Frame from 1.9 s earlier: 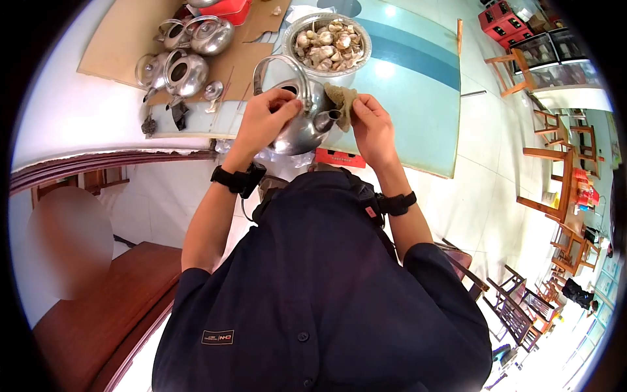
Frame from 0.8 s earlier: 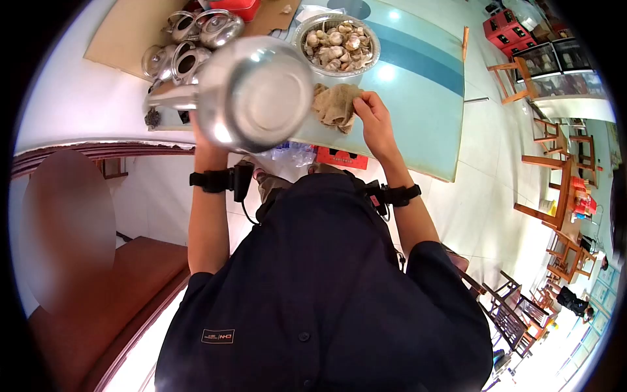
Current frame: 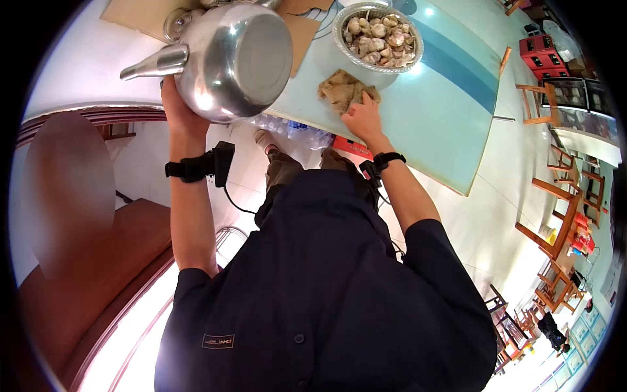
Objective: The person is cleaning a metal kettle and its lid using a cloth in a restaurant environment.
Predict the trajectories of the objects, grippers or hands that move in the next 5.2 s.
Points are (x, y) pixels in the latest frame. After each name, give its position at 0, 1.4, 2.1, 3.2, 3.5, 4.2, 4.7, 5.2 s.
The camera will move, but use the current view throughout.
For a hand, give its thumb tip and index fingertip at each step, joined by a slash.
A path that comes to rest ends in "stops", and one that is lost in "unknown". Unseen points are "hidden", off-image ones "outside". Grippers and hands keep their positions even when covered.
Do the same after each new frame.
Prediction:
steel kettle: (233, 63) (296, 74) (277, 29) (277, 29) (278, 26) (276, 25) (277, 25) (275, 32)
round steel kettle lid: (247, 57) (247, 57) hidden (277, 20) (277, 19) (277, 19) (277, 18) (274, 26)
brown cleaning cloth: (346, 92) (402, 133) stops
left hand: (171, 61)/(193, 46) (304, 89)/(311, 82) (263, 48)/(263, 41) (281, 19)/(270, 16) (287, 42)/(282, 27) (287, 36)/(281, 15) (280, 34)/(278, 17) (282, 4)/outside
right hand: (345, 113)/(351, 112) (397, 146)/(400, 130) stops

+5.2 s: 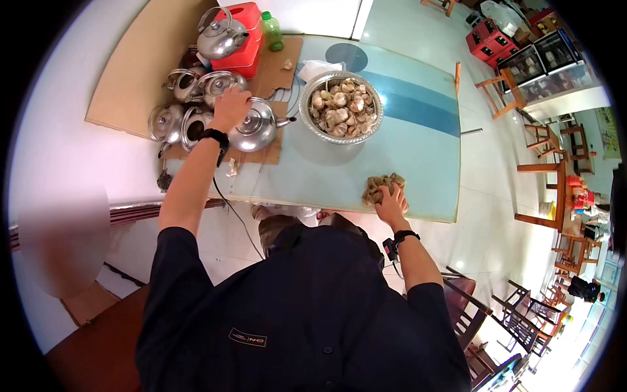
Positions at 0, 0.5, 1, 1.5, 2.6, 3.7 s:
steel kettle: (251, 125) (265, 111) stops
round steel kettle lid: (249, 122) (262, 106) stops
brown cleaning cloth: (384, 190) (385, 189) (383, 189) (336, 164) (393, 186) (412, 211)
left hand: (251, 100)/(248, 91) (254, 91)/(244, 93) (225, 151)/(225, 146) (247, 241)/(249, 237) (282, 240)/(283, 235) (289, 214)/(288, 195)
right hand: (379, 203)/(380, 187) (378, 203)/(381, 186) (377, 204)/(379, 186) (327, 177)/(328, 163) (383, 191)/(385, 183) (400, 217)/(405, 210)

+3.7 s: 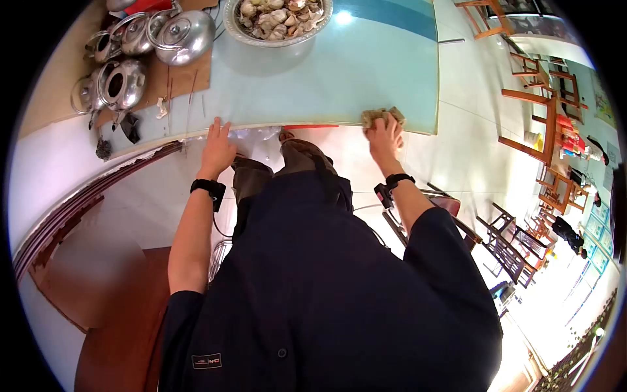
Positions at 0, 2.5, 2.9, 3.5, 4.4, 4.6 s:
brown cleaning cloth: (382, 121) hidden hidden (427, 125) (431, 136) (430, 134)

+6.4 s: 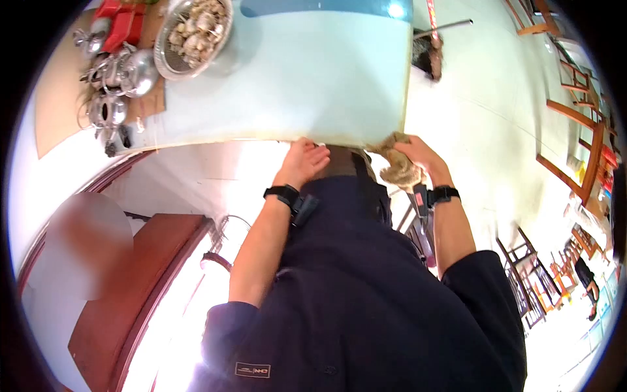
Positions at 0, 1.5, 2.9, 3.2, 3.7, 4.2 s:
brown cleaning cloth: (397, 161) (411, 159) (427, 162) (401, 170) (385, 144) (381, 141)
left hand: (309, 137)/(316, 141) (330, 135)/(335, 128) stops
right hand: (393, 144)/(388, 143) (429, 138)/(422, 138) (443, 172)/(437, 162) (403, 167)/(399, 152) (415, 140)/(393, 131) (395, 127)/(390, 130)

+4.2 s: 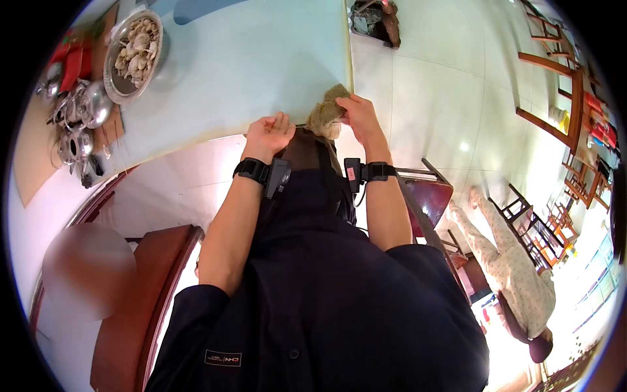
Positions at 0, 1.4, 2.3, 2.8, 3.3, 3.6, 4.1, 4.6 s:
left hand: (273, 117)/(277, 110) (230, 143)/(232, 143) (315, 136)/(309, 135) (306, 136)/(298, 134) (305, 136)/(295, 136) (301, 133)/(290, 136) (295, 138)/(286, 132) (282, 139)/(276, 137)
right hand: (340, 95)/(335, 100) (315, 130)/(317, 125) (321, 120)/(322, 127) (356, 101)/(349, 93) (358, 104)/(354, 102) (358, 103)/(355, 103) (355, 104)/(353, 105) (349, 118)/(357, 119)

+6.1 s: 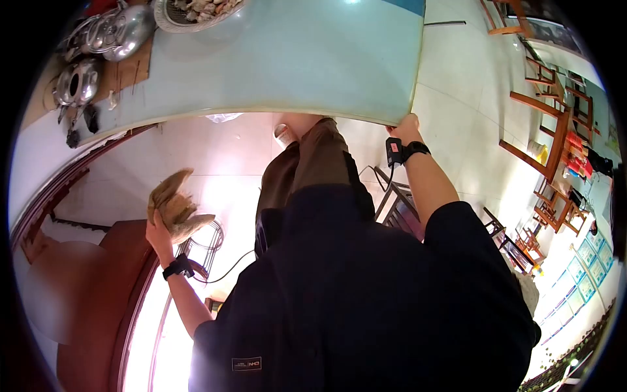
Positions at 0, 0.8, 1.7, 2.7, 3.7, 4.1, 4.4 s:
brown cleaning cloth: (176, 206) (218, 152) (191, 150) (211, 158) (236, 153) (304, 142) (347, 130)
left hand: (155, 208)/(154, 206) (211, 154)/(203, 143) (163, 159)/(161, 147) (187, 170)/(188, 164) (216, 160)/(217, 156) (276, 127)/(284, 125) (321, 114)/(334, 111)
right hand: (403, 114)/(399, 113) (423, 170)/(418, 169) (404, 117)/(401, 114) (390, 105)/(402, 113) (395, 111)/(392, 112) (401, 111)/(401, 112) (403, 113)/(401, 112)

